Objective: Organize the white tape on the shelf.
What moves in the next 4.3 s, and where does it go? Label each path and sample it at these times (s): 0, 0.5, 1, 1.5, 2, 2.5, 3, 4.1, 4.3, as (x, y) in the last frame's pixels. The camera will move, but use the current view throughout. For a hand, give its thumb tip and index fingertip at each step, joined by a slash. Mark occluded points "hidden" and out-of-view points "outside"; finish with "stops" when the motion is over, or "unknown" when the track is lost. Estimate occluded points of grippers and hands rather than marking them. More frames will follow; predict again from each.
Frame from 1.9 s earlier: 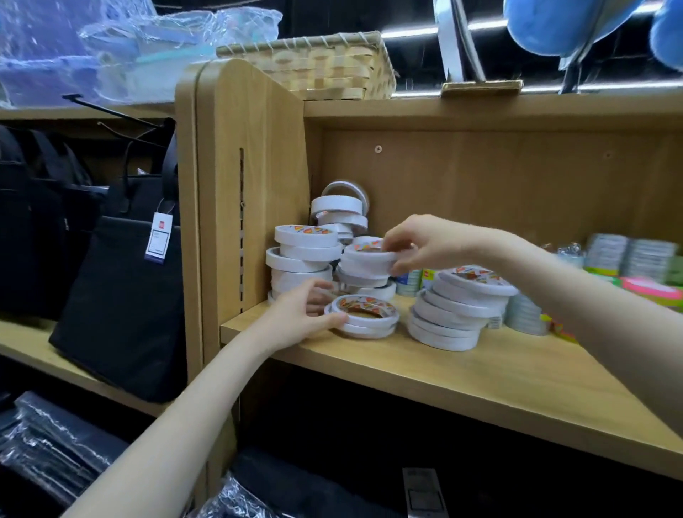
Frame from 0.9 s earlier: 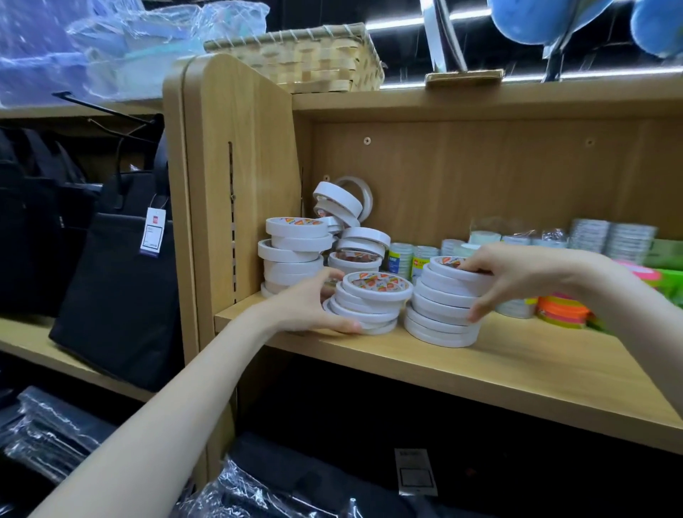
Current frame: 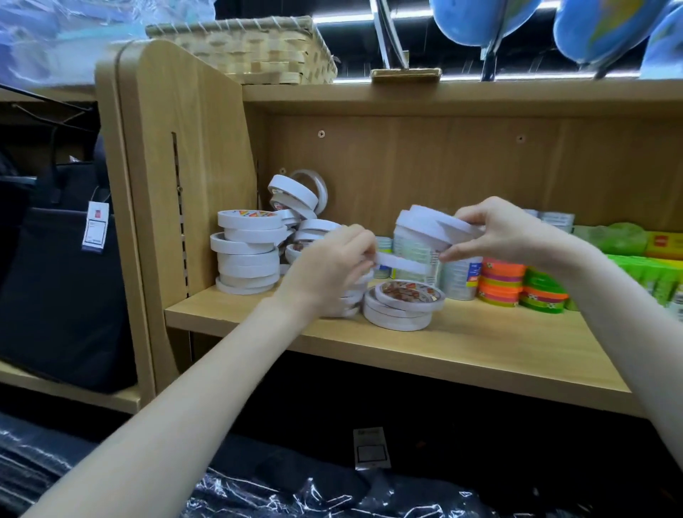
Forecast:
bunch of wide white tape rolls: (435, 229) (405, 278) stops
thin white tape roll: (399, 263) (262, 288) (213, 309) stops
wide white tape roll: (293, 190) (293, 190) (293, 190) (293, 190) (291, 188) (282, 152) (246, 192) stops
wide white tape roll: (292, 206) (292, 206) (292, 206) (292, 206) (290, 204) (271, 169) (245, 209) stops
left hand: (363, 262)/(363, 256) (225, 295)/(224, 291) (175, 296)/(207, 272) (262, 204)/(261, 190) (258, 236)/(234, 194) (242, 234)/(215, 189) (254, 231)/(213, 175) (257, 226)/(245, 178) (256, 237)/(244, 178)
right hand: (432, 260)/(447, 253) (407, 299)/(408, 281) (374, 277)/(384, 261) (311, 200)/(310, 181) (300, 210)/(295, 200) (294, 180)/(283, 164) (266, 202)/(261, 189) (320, 250)/(327, 234) (321, 244)/(327, 231)

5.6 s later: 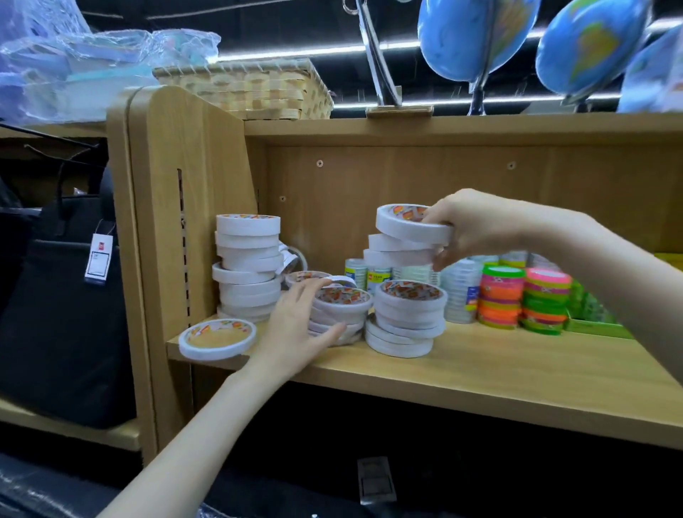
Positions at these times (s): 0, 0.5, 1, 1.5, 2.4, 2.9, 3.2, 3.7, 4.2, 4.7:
bunch of three white tape rolls: (407, 235) (503, 346) (482, 346) stops
thin white tape roll: hidden hidden hidden (308, 278) (307, 258) (316, 267) (320, 266) (328, 264) (345, 235) (350, 283)
narrow white tape ring: (335, 282) (335, 282) (335, 282) (335, 282) (335, 282) (335, 282) (335, 282) (335, 282) (342, 250) (347, 294)
left hand: (347, 322)/(334, 279) (377, 324)/(361, 300) (319, 294)/(313, 278) (303, 298)/(286, 269) (286, 297)/(276, 267) (283, 295)/(274, 268) (280, 295)/(273, 268) (293, 291)/(287, 268) (318, 304)/(308, 275) (275, 278)/(274, 260)
right hand: (431, 270)/(434, 251) (501, 386)/(506, 350) (461, 362)/(475, 329) (312, 266)/(313, 269) (311, 269)/(314, 264) (316, 275)/(320, 271) (300, 294)/(310, 286) (337, 273)/(343, 270) (353, 252)/(342, 239) (306, 256)/(309, 254)

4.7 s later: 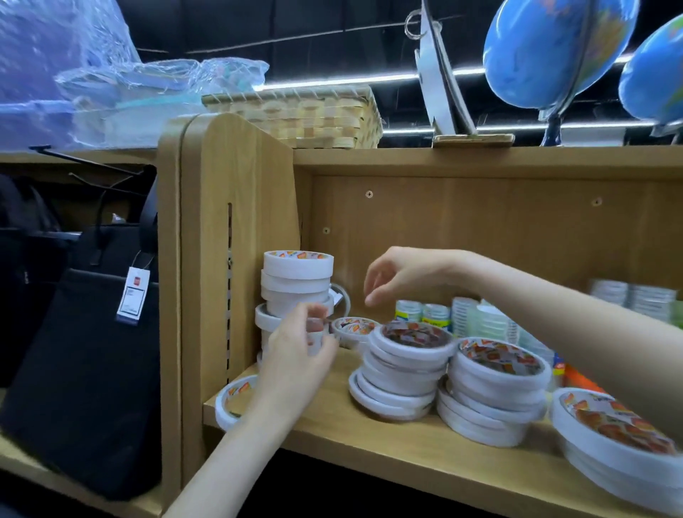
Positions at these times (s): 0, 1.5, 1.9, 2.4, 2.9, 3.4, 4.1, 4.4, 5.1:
small bunch of white tape rolls: (403, 368) (404, 350) (432, 347) stops
short stack of white tape rolls: (391, 401) (402, 374) (413, 370) stops
thin white tape roll: (414, 336) (407, 315) (441, 314) stops
narrow white tape ring: (411, 350) (405, 329) (437, 327) stops
thin white tape roll: hidden hidden hidden hidden (342, 299) (352, 280) (405, 328) stops
small white tape roll: hidden hidden hidden hidden hidden (346, 325) (346, 325) (349, 329) (366, 325)
left hand: (329, 330)/(330, 309) (402, 374)/(383, 328) (346, 321)/(345, 287) (321, 323)/(317, 263) stops
right hand: (363, 302)/(364, 299) (418, 340)/(424, 327) (378, 301)/(367, 279) (331, 290)/(311, 278) (353, 326)/(335, 307) (364, 302)/(373, 298) (369, 310)/(362, 295) (366, 334)/(360, 331) (370, 325)/(382, 319)

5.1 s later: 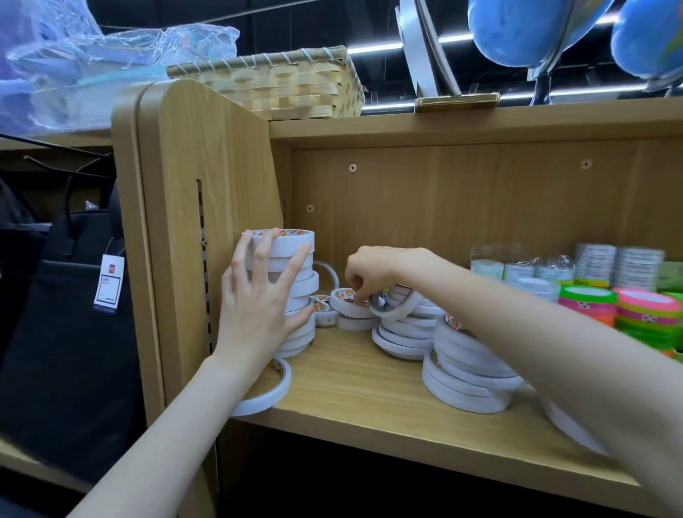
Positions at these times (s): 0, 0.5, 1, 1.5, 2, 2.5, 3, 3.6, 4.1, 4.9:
thin white tape roll: (395, 302) (401, 267) (436, 272) stops
small white tape roll: (353, 302) (358, 303) (358, 303) (354, 307) (332, 258) (348, 282) (349, 307) stops
small thin white tape roll: hidden hidden hidden hidden hidden (334, 313) (323, 304) (424, 239) (426, 261) (426, 261)
white tape roll with green-printed core: (323, 278) (323, 278) (323, 278) (323, 278) (323, 278) (323, 278) (323, 278) (323, 278) (324, 273) (399, 208)
right hand: (357, 303)/(369, 296) (401, 240)/(379, 245) (339, 285)/(331, 274) (328, 315)/(329, 304) (338, 264)/(335, 256) (340, 291)/(324, 262) (330, 307)/(331, 296) (423, 250)/(422, 248) (325, 275)/(328, 257) (405, 209)/(404, 202)

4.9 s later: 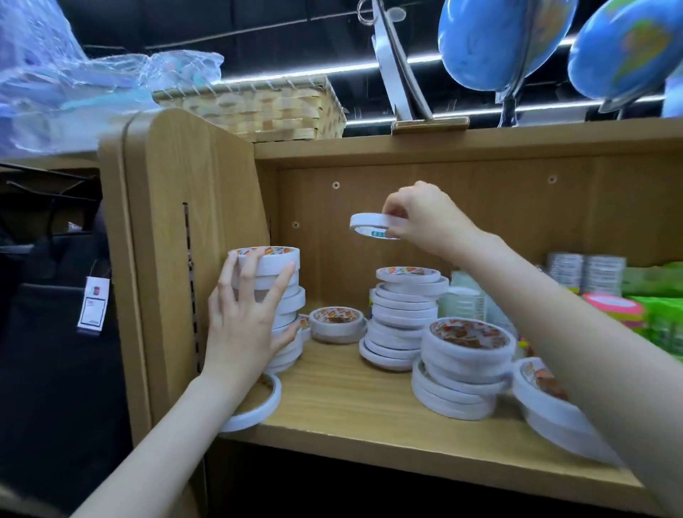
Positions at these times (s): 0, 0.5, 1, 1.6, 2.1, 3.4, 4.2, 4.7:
wide white tape roll: (267, 260) (267, 260) (322, 228) (321, 273) (344, 253) (333, 350) (322, 346) (248, 386)
wide white tape roll: (267, 281) (267, 281) (316, 246) (323, 288) (344, 268) (337, 373) (350, 369) (350, 369)
white tape roll with green-printed core: (379, 225) (365, 290) stops
pair of white tape rolls: hidden (267, 297) (267, 297) (275, 293) (296, 264) (282, 312) stops
left hand: (291, 328)/(283, 265) (258, 324)/(232, 268) (255, 316)/(246, 272) (275, 304)/(272, 292) (295, 273)/(293, 264) (246, 337)/(254, 315) (301, 401)/(297, 338) (222, 429)/(196, 358)
right hand: (386, 225)/(385, 219) (304, 268)/(287, 236) (325, 257)/(324, 239) (331, 291)/(327, 278) (348, 268)/(347, 256) (356, 382)/(356, 367) (329, 359)/(333, 369) (271, 396)/(270, 389)

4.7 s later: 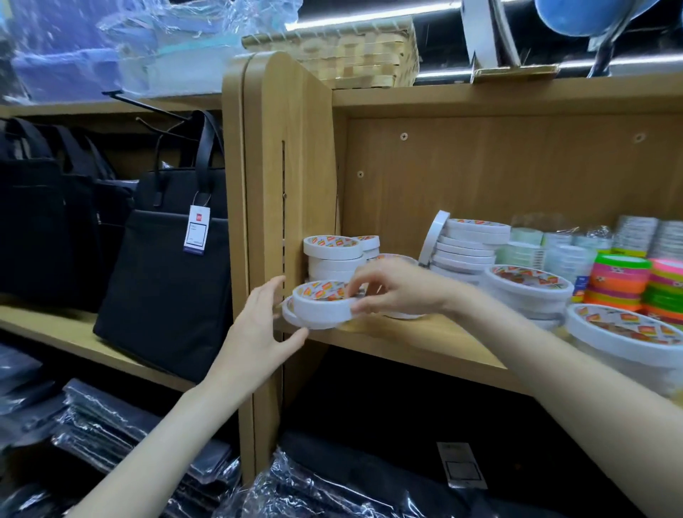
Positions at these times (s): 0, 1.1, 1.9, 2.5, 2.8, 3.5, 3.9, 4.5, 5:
small white tape roll: (394, 262) (394, 262) (394, 262) (394, 262) (392, 261) (399, 227) (389, 177) (367, 198) (366, 199)
white tape roll with orange-printed core: (332, 247) (349, 222) (363, 223) stops
few stacked white tape rolls: (334, 269) (348, 271) (344, 271) (355, 202) (360, 210) (362, 217) stops
left hand: (308, 328)/(288, 272) (344, 261)/(344, 252) (333, 253)/(340, 254) (332, 218)/(339, 200) (339, 234)/(359, 203) (335, 252)/(349, 240) (343, 254)/(345, 241) (334, 282)/(335, 276) (333, 268)/(361, 240)
right hand: (348, 307)/(346, 304) (366, 236)/(359, 220) (361, 280)/(358, 276) (366, 204)/(362, 191) (382, 244)/(381, 239) (416, 213)/(403, 210) (399, 178)/(391, 173) (377, 212)/(372, 188) (377, 208)/(370, 187)

